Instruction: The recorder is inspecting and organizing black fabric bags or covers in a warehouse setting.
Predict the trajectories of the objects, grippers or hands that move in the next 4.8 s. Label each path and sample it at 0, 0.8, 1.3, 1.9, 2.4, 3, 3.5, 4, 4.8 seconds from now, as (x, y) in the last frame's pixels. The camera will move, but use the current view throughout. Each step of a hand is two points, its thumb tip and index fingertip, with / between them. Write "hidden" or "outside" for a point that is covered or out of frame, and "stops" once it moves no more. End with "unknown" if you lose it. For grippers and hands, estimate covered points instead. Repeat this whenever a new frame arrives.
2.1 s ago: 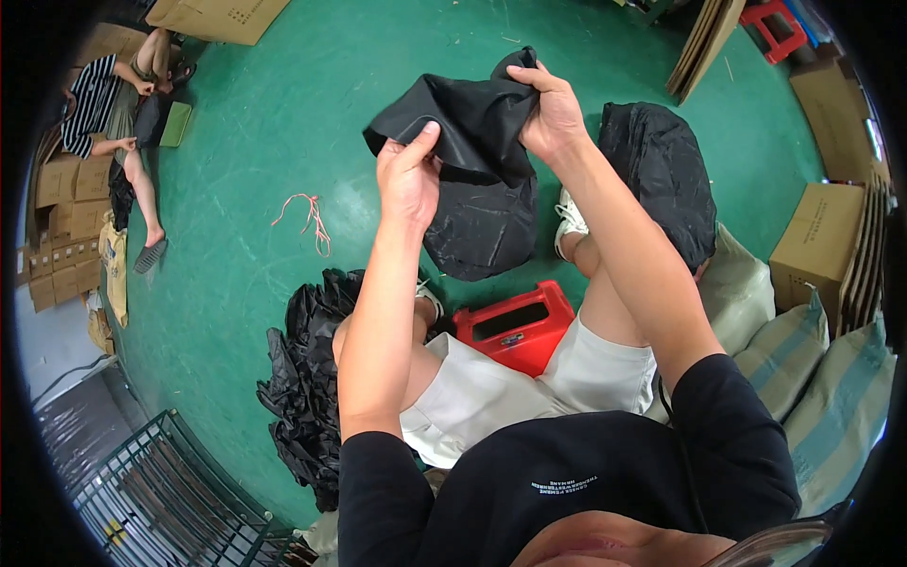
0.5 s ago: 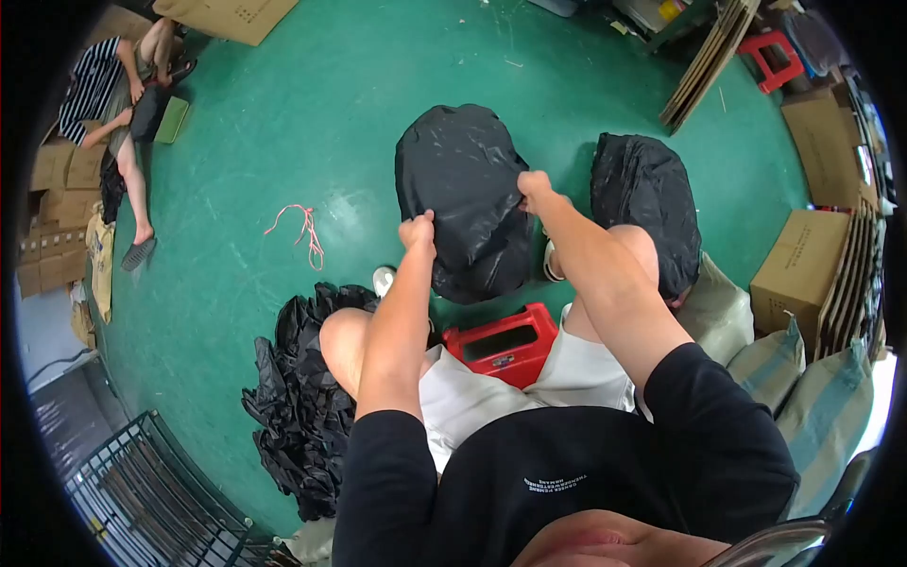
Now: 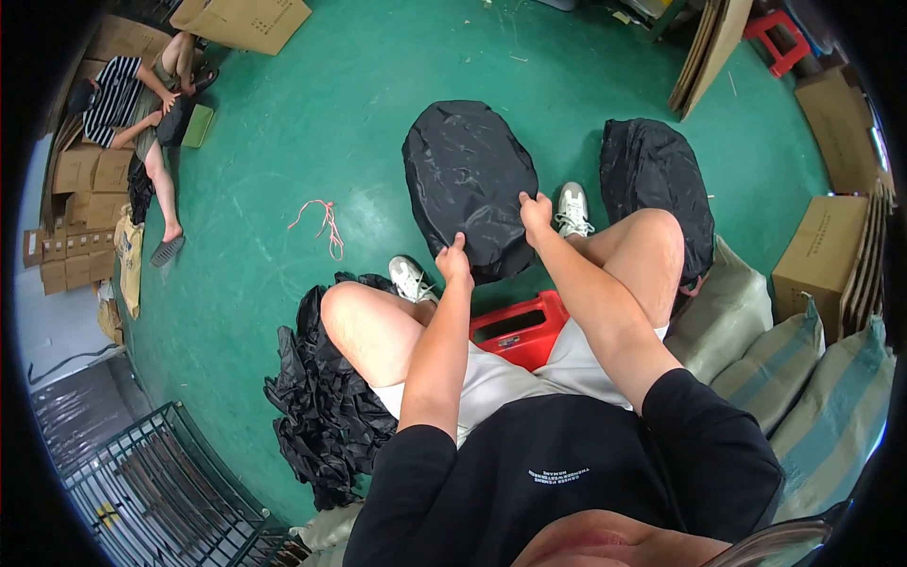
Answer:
black fabric cover: (469, 181) (493, 182) (479, 184) (454, 75) (444, 83) (476, 190) (482, 193) (478, 188) (502, 220)
left hand: (458, 233)/(458, 239) (498, 237)/(495, 245) (460, 201)/(466, 207) (417, 53)/(424, 60) (401, 80)/(408, 86) (466, 244)/(471, 248) (453, 244)/(462, 257) (497, 257)/(473, 229) (367, 372)/(370, 373)
right hand: (521, 191)/(532, 191) (538, 204)/(545, 205) (524, 192)/(528, 191) (472, 35)/(458, 39) (476, 59)/(468, 65) (524, 221)/(522, 227) (524, 229)/(523, 240) (531, 240)/(531, 246) (608, 175)/(612, 180)

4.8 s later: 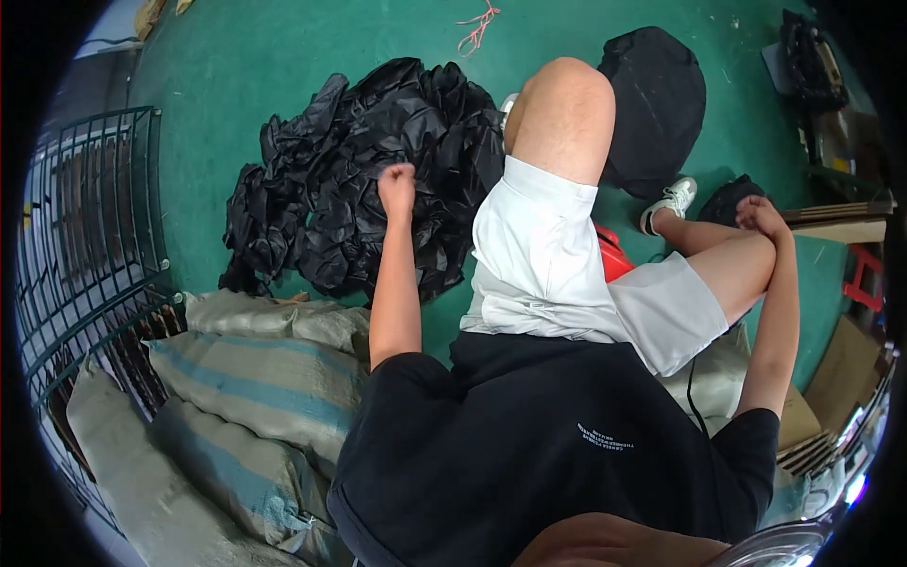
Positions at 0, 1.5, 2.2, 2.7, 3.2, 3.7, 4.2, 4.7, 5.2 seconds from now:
black fabric cover: hidden outside (735, 74) (752, 72) (720, 45) (703, 66) (745, 76) (741, 71) (740, 63)
left hand: (411, 165)/(412, 169) outside (737, 21)/outside (751, 111)/(757, 73) (704, 23)/(723, 22) (697, 26)/(729, 44) (719, 57)/(728, 37) (715, 41)/(711, 33) outside
right hand: (741, 203)/(739, 208) (729, 126)/(728, 111) (766, 71)/(749, 51) (770, 66)/(742, 48) (753, 73)/(752, 57) (725, 87)/(707, 37) (778, 87)/(763, 65) (800, 95)/(790, 78) (793, 99)/(772, 75)

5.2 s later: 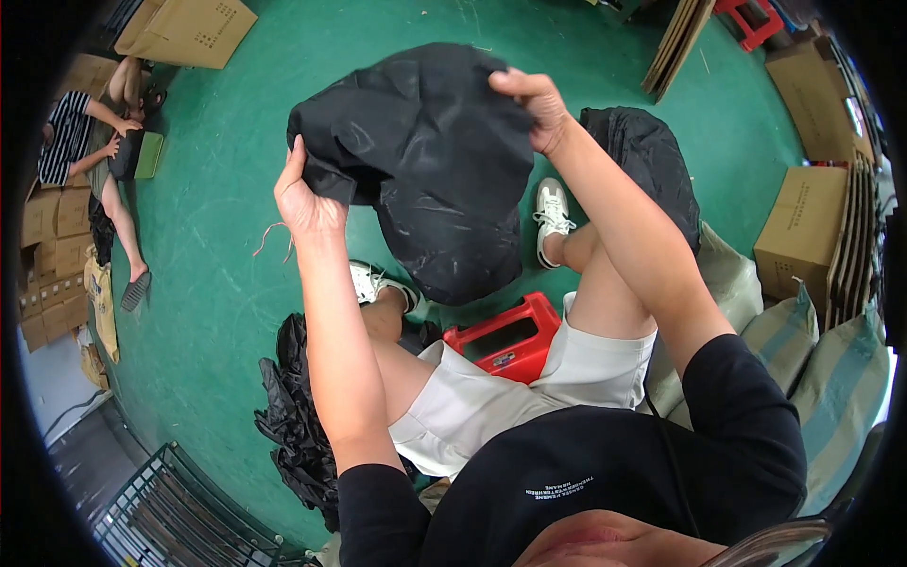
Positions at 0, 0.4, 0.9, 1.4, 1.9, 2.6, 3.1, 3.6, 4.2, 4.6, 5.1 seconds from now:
black fabric cover: (422, 125) (414, 117) (413, 122) (423, 115) (418, 96) (437, 157) (439, 193) (442, 199) (443, 198) (450, 192) (451, 202)
left hand: (292, 141)/(307, 117) (311, 153)/(299, 118) (291, 147)/(281, 125) (316, 125)/(314, 99) (355, 95)/(340, 80) (381, 177)/(369, 165) (404, 250)/(387, 249) (426, 257)/(424, 266) (428, 264)/(431, 280) (443, 267)/(446, 272) (439, 227)/(432, 231)
right hand: (498, 75)/(461, 78) (520, 56)/(476, 54) (506, 45)/(474, 59) (500, 53)/(484, 55) (464, 43)/(458, 44) (483, 134)/(490, 141) (499, 193)/(504, 203) (503, 207)/(507, 214) (508, 211)/(510, 216) (523, 165)/(531, 165) (553, 174)/(556, 172)

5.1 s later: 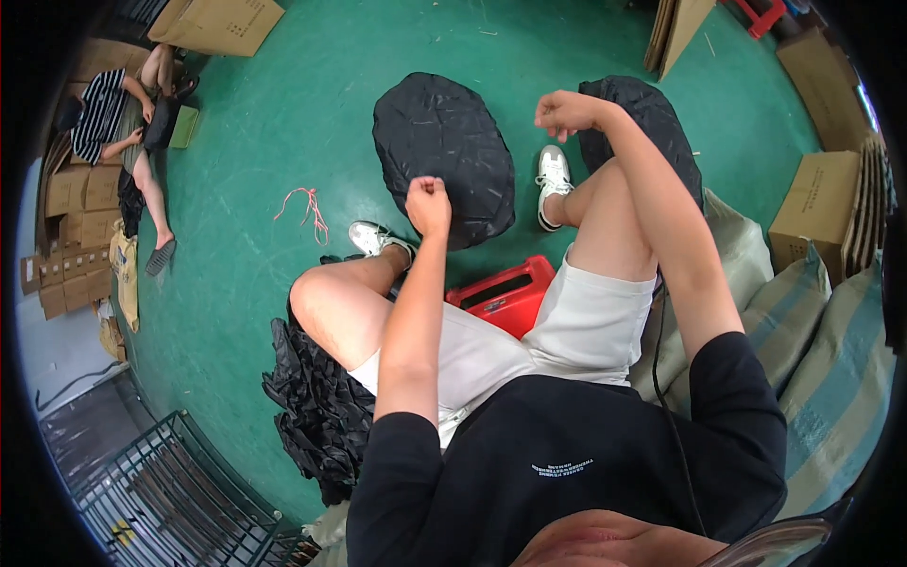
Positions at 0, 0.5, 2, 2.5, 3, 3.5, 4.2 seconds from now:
left hand: (438, 180)/(432, 184) (427, 97)/(400, 86) (434, 95)/(400, 85) (468, 177)/(424, 160) (466, 232)/(462, 214) (351, 335)/(352, 333) (414, 338)/(410, 340)
right hand: (538, 125)/(543, 126) (540, 124)/(541, 117) (521, 126)/(524, 117) (515, 125)/(520, 119) (505, 122)/(509, 120) (525, 110)/(531, 112) (512, 124)/(518, 124)

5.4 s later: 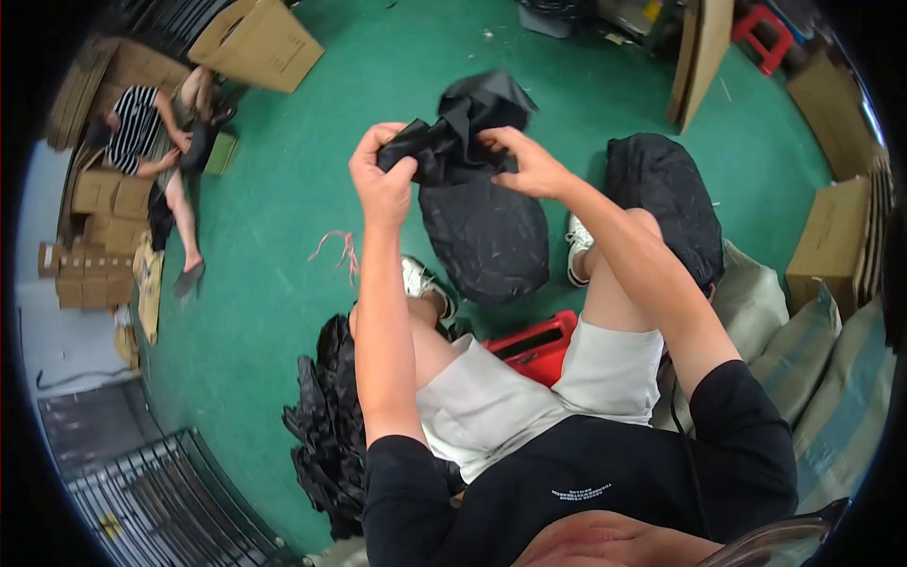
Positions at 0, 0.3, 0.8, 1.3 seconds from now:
black fabric cover: (461, 130) (468, 145) (429, 180) (424, 179)
left hand: (409, 158)/(403, 143) (407, 157)/(389, 146) (412, 146)/(395, 150) (362, 139)/(358, 140)
right hand: (497, 179)/(484, 136) (489, 152)/(499, 150) (446, 192)/(433, 141) (460, 161)/(446, 156)

